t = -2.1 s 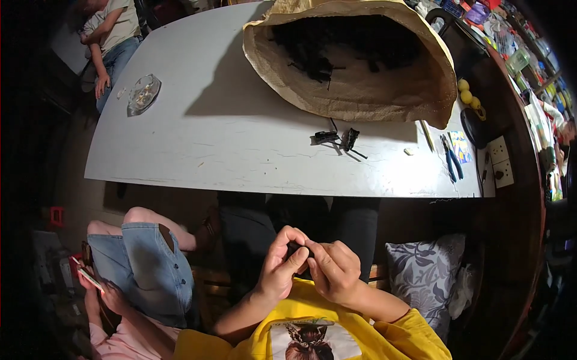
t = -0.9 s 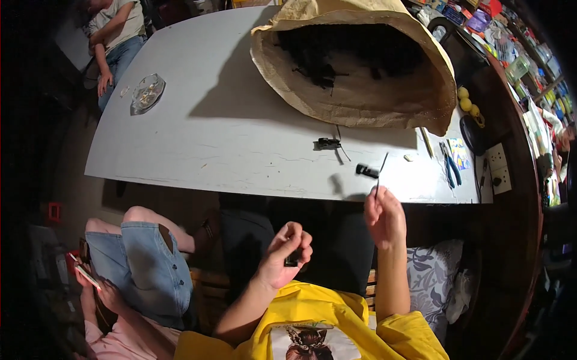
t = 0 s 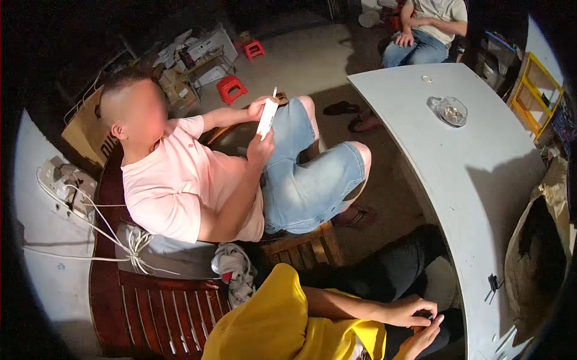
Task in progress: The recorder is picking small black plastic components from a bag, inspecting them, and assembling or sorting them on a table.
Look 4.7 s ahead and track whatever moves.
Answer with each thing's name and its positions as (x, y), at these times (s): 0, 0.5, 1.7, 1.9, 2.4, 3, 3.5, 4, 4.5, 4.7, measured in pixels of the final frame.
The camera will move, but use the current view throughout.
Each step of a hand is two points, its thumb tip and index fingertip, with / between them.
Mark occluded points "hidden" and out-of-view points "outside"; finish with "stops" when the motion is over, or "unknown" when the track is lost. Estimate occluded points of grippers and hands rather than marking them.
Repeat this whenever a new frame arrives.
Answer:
small black plastic part: (426, 316) (425, 300) (418, 305) (421, 303) (423, 312) (424, 318) hidden hidden hidden hidden
left hand: (427, 322)/(431, 316) (431, 310)/(430, 305) (419, 317)/(419, 308) (423, 314)/(423, 308) (426, 313)/(424, 311) (420, 316)/(417, 315) (413, 281)/(427, 270) (424, 256)/(431, 251) (421, 239)/(426, 234) (416, 228)/(422, 221)
right hand: (440, 317)/(429, 316) (488, 342)/(494, 325) (428, 315)/(421, 308) (426, 314)/(425, 306) (427, 318)/(427, 311) (423, 323)/(425, 317) (415, 315)/(425, 311) (409, 308)/(411, 308) (410, 302)/(409, 303) (406, 296)/(407, 293)

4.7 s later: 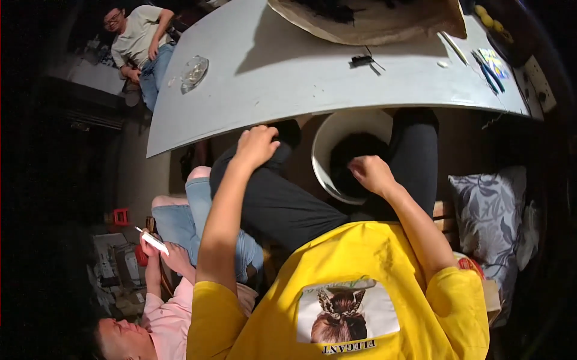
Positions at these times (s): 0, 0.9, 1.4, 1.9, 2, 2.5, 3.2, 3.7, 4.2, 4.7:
left hand: (275, 145)/(273, 136) (268, 144)/(253, 150) (274, 132)/(255, 141) (280, 131)/(260, 138) (278, 131)/(259, 136) (256, 142)/(238, 146) (245, 148)/(235, 156) stops
right hand: (352, 169)/(350, 166) (313, 146)/(312, 144) (320, 135)/(316, 132) (324, 140)/(319, 133) (325, 137)/(320, 131) (304, 152)/(305, 139) (288, 161)/(292, 149) (285, 167)/(289, 155) (287, 163)/(292, 151) (291, 200)/(286, 191)

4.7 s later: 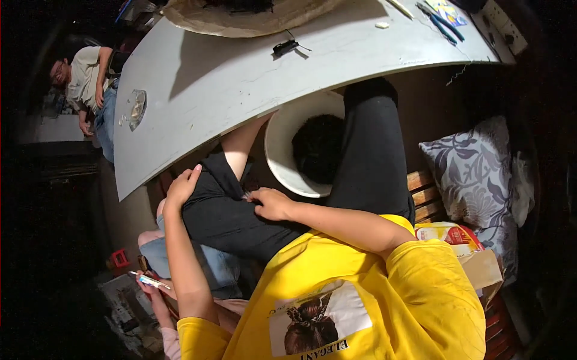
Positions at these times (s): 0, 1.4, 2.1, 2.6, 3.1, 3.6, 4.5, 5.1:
small black plastic part: (286, 48) (286, 48) (286, 48) (286, 48) (286, 48) (286, 48) (253, 181) (276, 157)
left hand: (199, 165)/(195, 174) (207, 167)/(195, 160) (203, 168)/(190, 181) (208, 166)/(197, 166) (248, 173)/(239, 158) (298, 196)/(297, 182) (276, 183)/(272, 173) (290, 172)/(295, 166)
right hand: (257, 208)/(250, 199) (316, 181)/(313, 177) (315, 182)/(312, 182) (313, 183)/(311, 184) (311, 187)/(311, 185) (308, 76)/(295, 64) (304, 140)/(263, 155) (291, 163)/(288, 151)

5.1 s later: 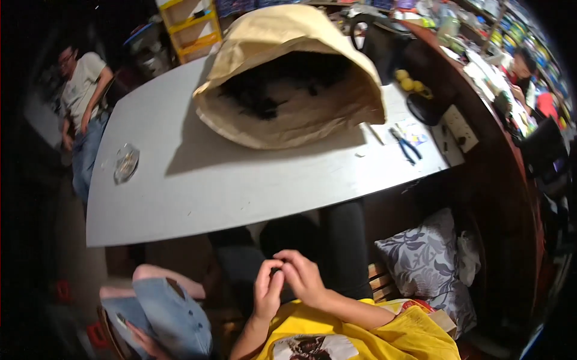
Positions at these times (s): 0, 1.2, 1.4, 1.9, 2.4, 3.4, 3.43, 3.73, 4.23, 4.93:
small black plastic part: (280, 265) hidden hidden (286, 257) (294, 249) hidden hidden hidden hidden hidden
bunch of black plastic parts: hidden hidden hidden hidden hidden (260, 109) (259, 110) (258, 109) (273, 122) (278, 153)
left hand: (280, 272)/(283, 267) (300, 279)/(290, 251) (297, 266)/(281, 242) (295, 269)/(286, 262) (298, 257)/(294, 256) (245, 187)/(240, 167) (245, 187)/(240, 167) (244, 186)/(239, 166) (243, 185)/(237, 166) (280, 211)/(281, 203)
right hand: (282, 266)/(278, 256) (292, 270)/(300, 268) (303, 252)/(304, 256) (298, 260)/(296, 256) (301, 255)/(300, 250) (248, 110)/(254, 87) (248, 111)/(254, 87) (244, 109)/(249, 86) (270, 128)/(275, 104) (286, 162)/(292, 130)

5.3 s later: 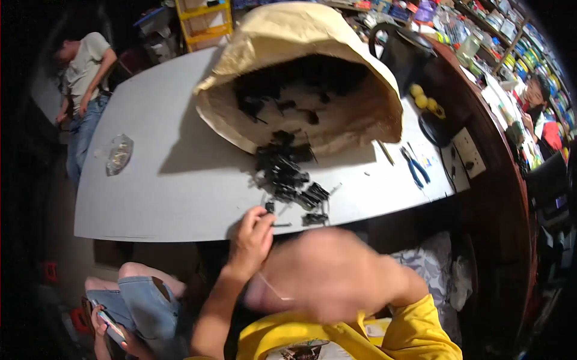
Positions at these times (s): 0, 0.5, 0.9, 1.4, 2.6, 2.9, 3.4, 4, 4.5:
small black plastic part: (314, 219) (314, 219) (338, 218) (309, 277) (295, 283) (290, 277) (265, 269) hidden hidden
small black plastic part: (270, 208) (269, 203) (269, 203) (269, 203) (269, 203) (269, 203) (269, 203) (270, 235) (288, 270)
left hand: (269, 230)/(271, 220) (270, 226)/(274, 213) (294, 256)/(303, 243) (310, 281)/(305, 269) (299, 293)/(286, 285) (298, 282)/(287, 274) (254, 265)/(259, 262) (268, 254)/(265, 249) (285, 279)/(276, 277)
right hand: (303, 306)/(270, 290) (350, 222)/(349, 215) (339, 227)/(343, 214) (312, 263)/(308, 277) (303, 281)/(293, 273) (301, 281)/(292, 270) (280, 237)/(269, 221) (280, 252)/(274, 245) (298, 258)/(290, 260)

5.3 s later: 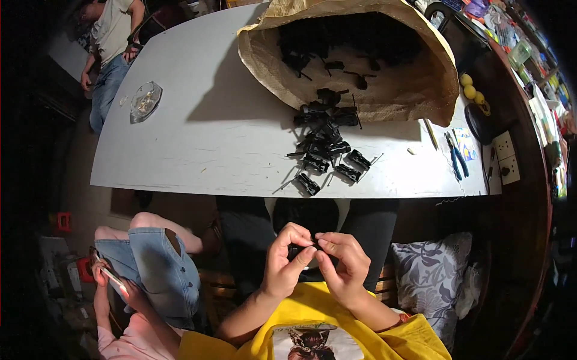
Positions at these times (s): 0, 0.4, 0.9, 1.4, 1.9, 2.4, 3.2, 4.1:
small black plastic part: (312, 246) (335, 251) (323, 247) hidden hidden hidden hidden hidden
small black plastic part: (307, 184) (307, 184) (307, 184) (307, 184) (307, 182) (331, 186) (297, 241) (315, 249)
left hand: (316, 251)/(307, 249) (325, 267)/(328, 241) (325, 256)/(325, 241) (310, 252)/(311, 249) (301, 249)/(303, 251) (294, 235)/(292, 233) (314, 246)/(303, 241) (317, 257)/(316, 240)
right hand: (316, 253)/(322, 245) (344, 239)/(336, 236) (329, 250)/(329, 238) (334, 228)/(330, 226) (312, 192)/(318, 180) (345, 182)/(334, 185) (313, 243)/(313, 236) (316, 253)/(319, 233)

